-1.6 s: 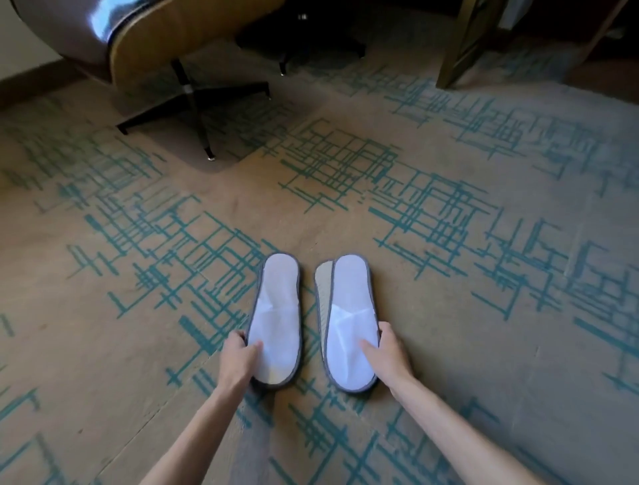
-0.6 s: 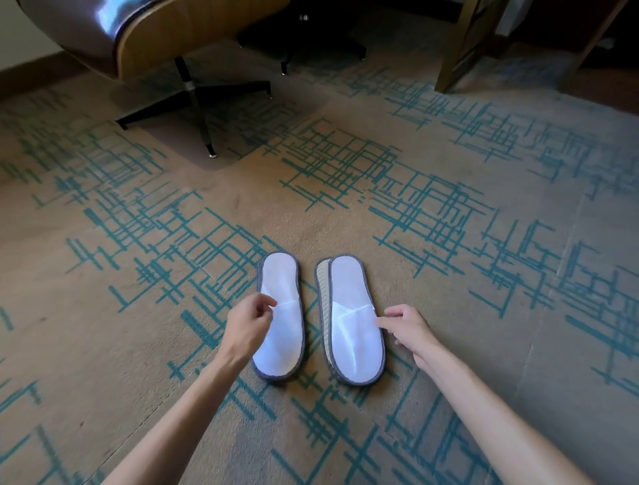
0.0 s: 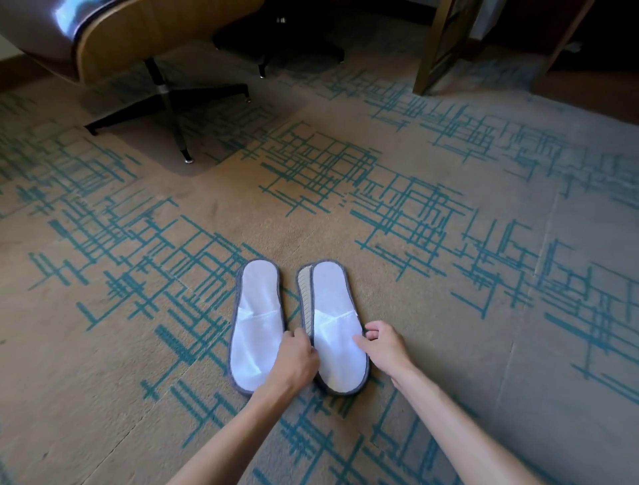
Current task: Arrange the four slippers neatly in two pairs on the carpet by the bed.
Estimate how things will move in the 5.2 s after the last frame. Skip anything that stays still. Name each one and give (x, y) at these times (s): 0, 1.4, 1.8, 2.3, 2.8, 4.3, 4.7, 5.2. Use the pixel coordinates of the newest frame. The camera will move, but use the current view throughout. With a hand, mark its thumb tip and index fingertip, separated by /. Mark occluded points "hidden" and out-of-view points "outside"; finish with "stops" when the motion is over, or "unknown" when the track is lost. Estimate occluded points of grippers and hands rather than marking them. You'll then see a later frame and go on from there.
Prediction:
white slipper with grey trim: (337, 326) (404, 320) (426, 318) (482, 343) (548, 415) (512, 456) (520, 447) (520, 447)
white slipper with grey trim: (306, 308) (376, 316) (380, 313) (397, 291) (496, 327) (559, 394) (547, 387) (547, 387)
left hand: (303, 345)/(307, 347) (383, 309)/(423, 329) (393, 321)/(387, 310) (373, 289)/(391, 262) (476, 304)/(504, 297) (513, 365)/(534, 332) (430, 299)/(430, 301) (226, 308)/(231, 313)
right hand: (354, 336)/(365, 328) (422, 353)/(423, 344) (444, 351)/(447, 343) (493, 385)/(502, 374) (545, 456)/(548, 435) (578, 470)/(586, 465) (522, 382)/(526, 381) (352, 308)/(357, 306)

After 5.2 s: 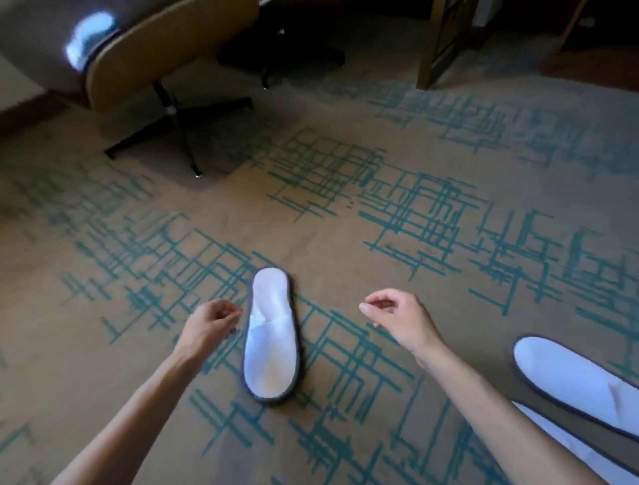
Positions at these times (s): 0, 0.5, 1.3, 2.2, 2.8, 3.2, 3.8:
white slipper with grey trim: (271, 334) (269, 334) (314, 318) (509, 308) outside outside (632, 325)
white slipper with grey trim: hidden hidden (251, 323) (401, 245) (580, 205) (620, 245) (616, 280)
left hand: (236, 316)/(240, 321) (238, 352)/(244, 352) (231, 335)/(230, 334) (359, 238)/(382, 232) (540, 185)/(551, 185) (593, 219)/(601, 218) (595, 250)/(604, 250)
right hand: (361, 310)/(366, 307) (286, 344)/(296, 336) (331, 328)/(329, 323) (504, 346)/(500, 332) (638, 325)/outside (636, 327)/outside (601, 337)/(603, 332)

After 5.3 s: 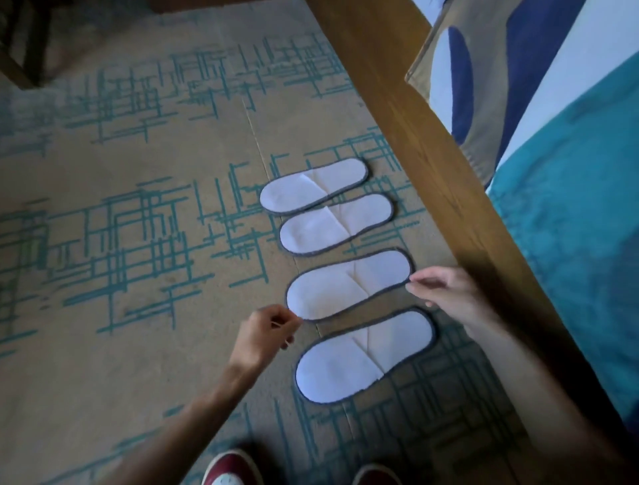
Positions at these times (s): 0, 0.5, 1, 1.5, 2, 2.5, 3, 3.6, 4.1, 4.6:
white slipper with grey trim: (363, 355) (370, 355) (386, 394) stops
white slipper with grey trim: (349, 284) (349, 284) (349, 284) (349, 284) (350, 285) (353, 296) (362, 327) (363, 328) (361, 329) (367, 335)
left hand: (296, 319)/(296, 327) (303, 373)/(299, 371) (309, 414)/(310, 409) (277, 314)/(277, 322) (287, 296)/(284, 301) (284, 309)/(282, 311) (293, 341)/(291, 345) (293, 342)/(292, 345) (288, 334)/(283, 341) (256, 199)/(256, 207)
right hand: (411, 289)/(410, 283) (435, 327)/(433, 313) (456, 363)/(454, 352) (426, 292)/(424, 282) (408, 268)/(405, 265) (417, 276)/(416, 273) (431, 310)/(430, 304) (431, 311)/(431, 304) (430, 305)/(433, 301) (380, 188)/(381, 187)

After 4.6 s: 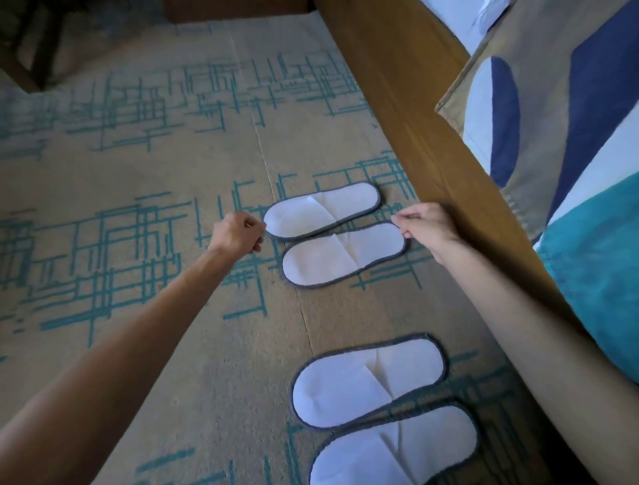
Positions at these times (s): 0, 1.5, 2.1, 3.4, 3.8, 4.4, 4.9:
white slipper with grey trim: (344, 254) (344, 254) (347, 258) (329, 228) stops
white slipper with grey trim: (321, 210) (319, 188) stops
left hand: (259, 224)/(259, 233) (260, 186)/(256, 187) (292, 273)/(287, 269) (269, 231)/(264, 231) (266, 254)/(267, 269) (297, 407)/(290, 416) outside/(306, 476)
right hand: (395, 219)/(395, 217) (382, 200)/(385, 190) (392, 240)/(402, 234) (388, 216)/(389, 215) (395, 241)/(399, 243) (438, 357)/(440, 348) (443, 399)/(462, 383)

